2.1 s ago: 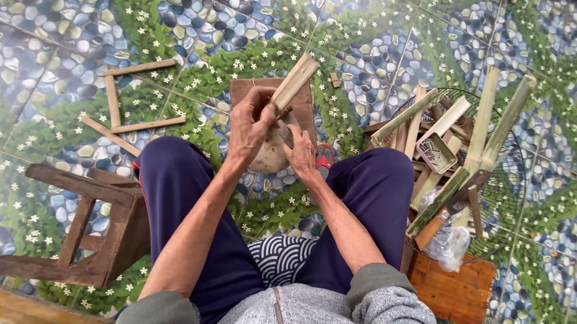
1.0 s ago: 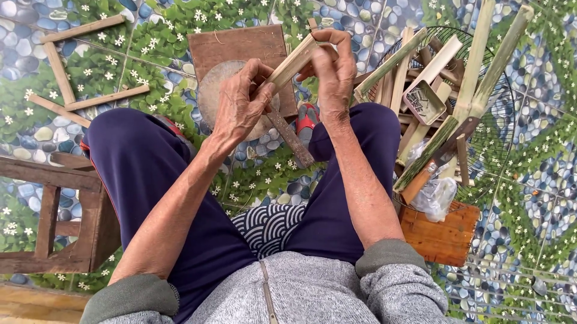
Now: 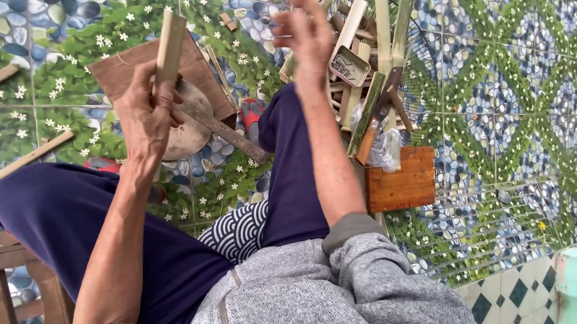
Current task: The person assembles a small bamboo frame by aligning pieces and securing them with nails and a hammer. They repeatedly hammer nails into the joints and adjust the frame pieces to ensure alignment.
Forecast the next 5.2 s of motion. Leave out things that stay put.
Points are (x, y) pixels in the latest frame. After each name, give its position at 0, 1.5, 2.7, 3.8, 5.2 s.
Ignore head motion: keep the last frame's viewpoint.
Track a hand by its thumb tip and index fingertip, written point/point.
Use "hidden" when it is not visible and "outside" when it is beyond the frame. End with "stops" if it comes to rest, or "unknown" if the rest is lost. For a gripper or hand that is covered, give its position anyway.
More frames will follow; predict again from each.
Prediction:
straight split bamboo slat: (165, 86) (133, 104) (103, 107) (100, 117) hidden
L-shaped green bamboo frame piece: (288, 66) (289, 32) (118, 73) (116, 67) (132, 99)
claw hammer with dark handle: (219, 128) (219, 128) (202, 116) (199, 76) (189, 87)
left hand: (168, 79)/(166, 68) (136, 69)/(138, 65) (100, 77)/(98, 68) (92, 75)/(97, 80) (118, 87)/(119, 85)
right hand: (293, 17)/(289, 4) (309, 71)/(313, 58) (201, 125)/(205, 107) (200, 83)/(199, 70) unknown

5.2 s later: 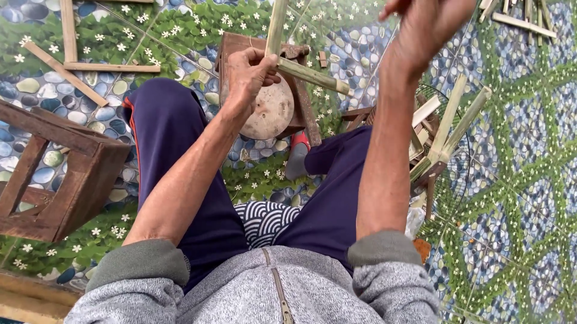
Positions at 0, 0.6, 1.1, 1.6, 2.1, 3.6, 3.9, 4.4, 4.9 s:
straight split bamboo slat: hidden (343, 92) (317, 88) (300, 84) (298, 87) (291, 86) (290, 84) (292, 80) (287, 73)
L-shaped green bamboo frame piece: (298, 71) (242, 95) (233, 102) (233, 104) (233, 105) (231, 107) (228, 107) (237, 107) (233, 104)
left hand: (274, 57)/(273, 56) (219, 91)/(227, 93) (206, 95)/(214, 99) (207, 99)/(213, 100) (207, 100)/(213, 101) (275, 113)/(275, 105) (277, 114)/(279, 107) (207, 83)/(192, 80) (205, 90)/(208, 90)

